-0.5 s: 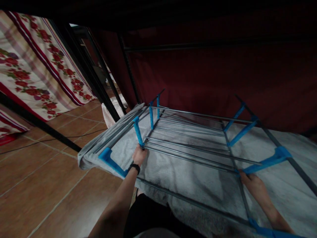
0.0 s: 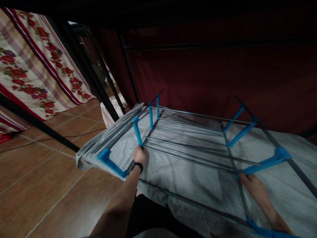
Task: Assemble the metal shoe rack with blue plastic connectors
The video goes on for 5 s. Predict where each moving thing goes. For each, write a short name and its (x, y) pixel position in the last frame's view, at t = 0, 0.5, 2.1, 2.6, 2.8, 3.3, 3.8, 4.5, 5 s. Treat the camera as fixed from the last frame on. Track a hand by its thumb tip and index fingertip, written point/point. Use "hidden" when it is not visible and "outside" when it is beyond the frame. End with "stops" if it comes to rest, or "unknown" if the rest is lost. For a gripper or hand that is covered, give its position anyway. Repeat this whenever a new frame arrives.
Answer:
silver metal rod: (189, 158) (189, 158) (184, 158) (184, 158) (184, 158) (184, 158) (183, 158) (183, 159) (198, 172)
left hand: (144, 148)/(141, 148) (142, 148)/(141, 148) (144, 148)/(143, 149) (147, 151)/(142, 144) (153, 150)/(150, 140) (173, 168)/(178, 167) (166, 187)/(174, 185) (155, 189)/(166, 184) (137, 188)/(151, 183)
right hand: (240, 174)/(243, 183) (239, 173)/(241, 181) (243, 179)/(242, 180) (283, 193)/(278, 186) outside (264, 237)/(247, 220) (201, 160)/(197, 155) (203, 160)/(198, 157) (222, 186)/(212, 177)

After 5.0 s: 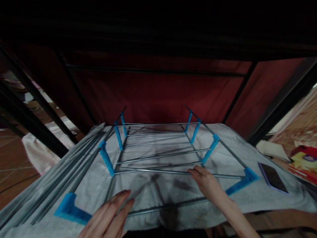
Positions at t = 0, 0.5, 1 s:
silver metal rod: (176, 173) (157, 172) (155, 177)
right hand: (195, 175)/(187, 172) (189, 172)/(179, 168) (187, 174)/(180, 172)

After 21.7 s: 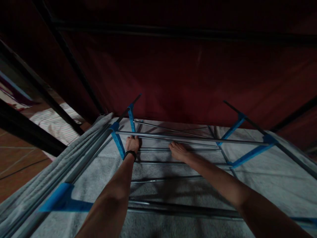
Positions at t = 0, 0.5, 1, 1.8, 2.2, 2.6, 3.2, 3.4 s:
rack side frame with blue connectors: (102, 169) (103, 164) (104, 164) (82, 201) stops
silver metal rod: (177, 149) (184, 154) (184, 162) (178, 167) (174, 168) (173, 172) (172, 177) (174, 176)
left hand: (135, 136)/(136, 138) (136, 136)/(135, 138) (139, 142)/(135, 141) (151, 213)/(157, 197) (157, 220)/(159, 205) (154, 221)/(158, 206) (152, 230)/(160, 214) (151, 232)/(160, 215)
right hand: (174, 152)/(170, 150) (183, 157)/(179, 157) (182, 171)/(177, 166) (177, 173)/(172, 170) (176, 174)/(172, 172) unknown

